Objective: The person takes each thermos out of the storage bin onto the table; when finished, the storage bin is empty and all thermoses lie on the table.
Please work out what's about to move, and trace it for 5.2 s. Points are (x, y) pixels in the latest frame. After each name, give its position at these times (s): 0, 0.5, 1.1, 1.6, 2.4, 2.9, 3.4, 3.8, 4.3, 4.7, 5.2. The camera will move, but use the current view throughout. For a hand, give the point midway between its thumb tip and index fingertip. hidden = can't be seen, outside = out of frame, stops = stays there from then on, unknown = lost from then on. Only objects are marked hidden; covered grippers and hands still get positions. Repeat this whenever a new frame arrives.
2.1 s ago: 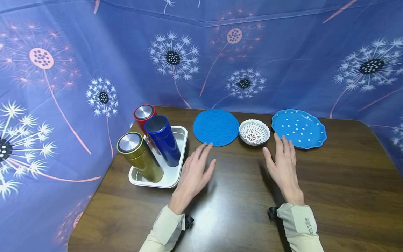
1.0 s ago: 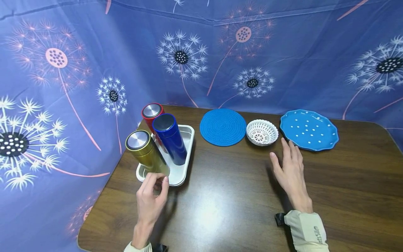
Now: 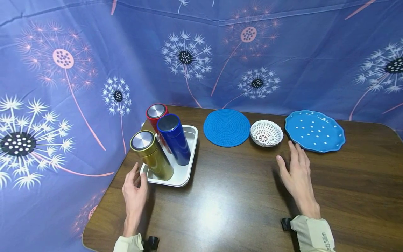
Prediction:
blue thermos: (176, 139) (176, 139) (176, 139) (176, 139) (176, 139) (176, 139) (176, 139) (174, 139) (174, 140) (175, 138) (179, 130)
right hand: (291, 149) (286, 148) (267, 147) (244, 142) (209, 136) (193, 136) (182, 136) (177, 137) (177, 138) (178, 136) (181, 129)

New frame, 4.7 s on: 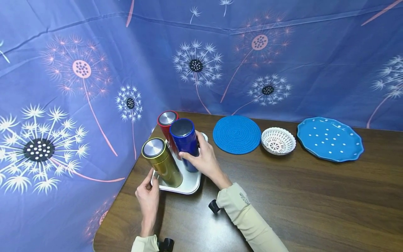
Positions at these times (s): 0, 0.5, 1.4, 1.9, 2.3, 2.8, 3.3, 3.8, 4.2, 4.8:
blue thermos: (186, 144) (190, 136) (237, 142) (271, 151) (296, 156) (308, 158) stops
right hand: (188, 142) (192, 136) (240, 141) (276, 150) (303, 154) (317, 157) (318, 156) (319, 162) (320, 173) (300, 184)

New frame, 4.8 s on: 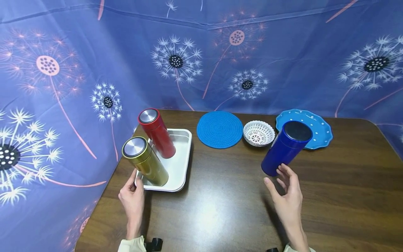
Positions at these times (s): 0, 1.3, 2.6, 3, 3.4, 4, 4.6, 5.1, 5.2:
gold thermos: (147, 162) (147, 162) (145, 161) (145, 161) (150, 161) (159, 152) (205, 140) (239, 144) (241, 146)
right hand: (280, 172) (183, 156) (145, 158) (144, 160) (149, 160) (160, 152) (207, 141) (243, 142) (245, 142)

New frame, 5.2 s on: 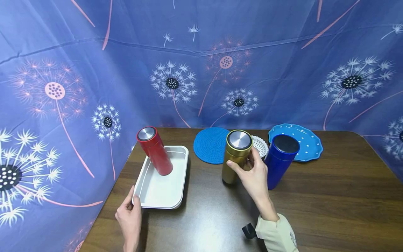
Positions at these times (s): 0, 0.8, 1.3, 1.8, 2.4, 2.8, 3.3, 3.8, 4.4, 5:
right hand: (240, 153) (244, 155) (244, 155) (244, 155) (250, 169) (239, 184) (204, 176) (180, 153) (160, 147) (155, 147)

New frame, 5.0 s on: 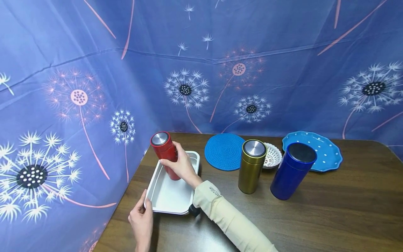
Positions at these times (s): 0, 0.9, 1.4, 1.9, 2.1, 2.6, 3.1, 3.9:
red thermos: (167, 155) (173, 153) (188, 143) (206, 147) (210, 151) (214, 161) stops
right hand: (168, 151) (175, 148) (190, 141) (209, 146) (213, 150) (217, 158) stops

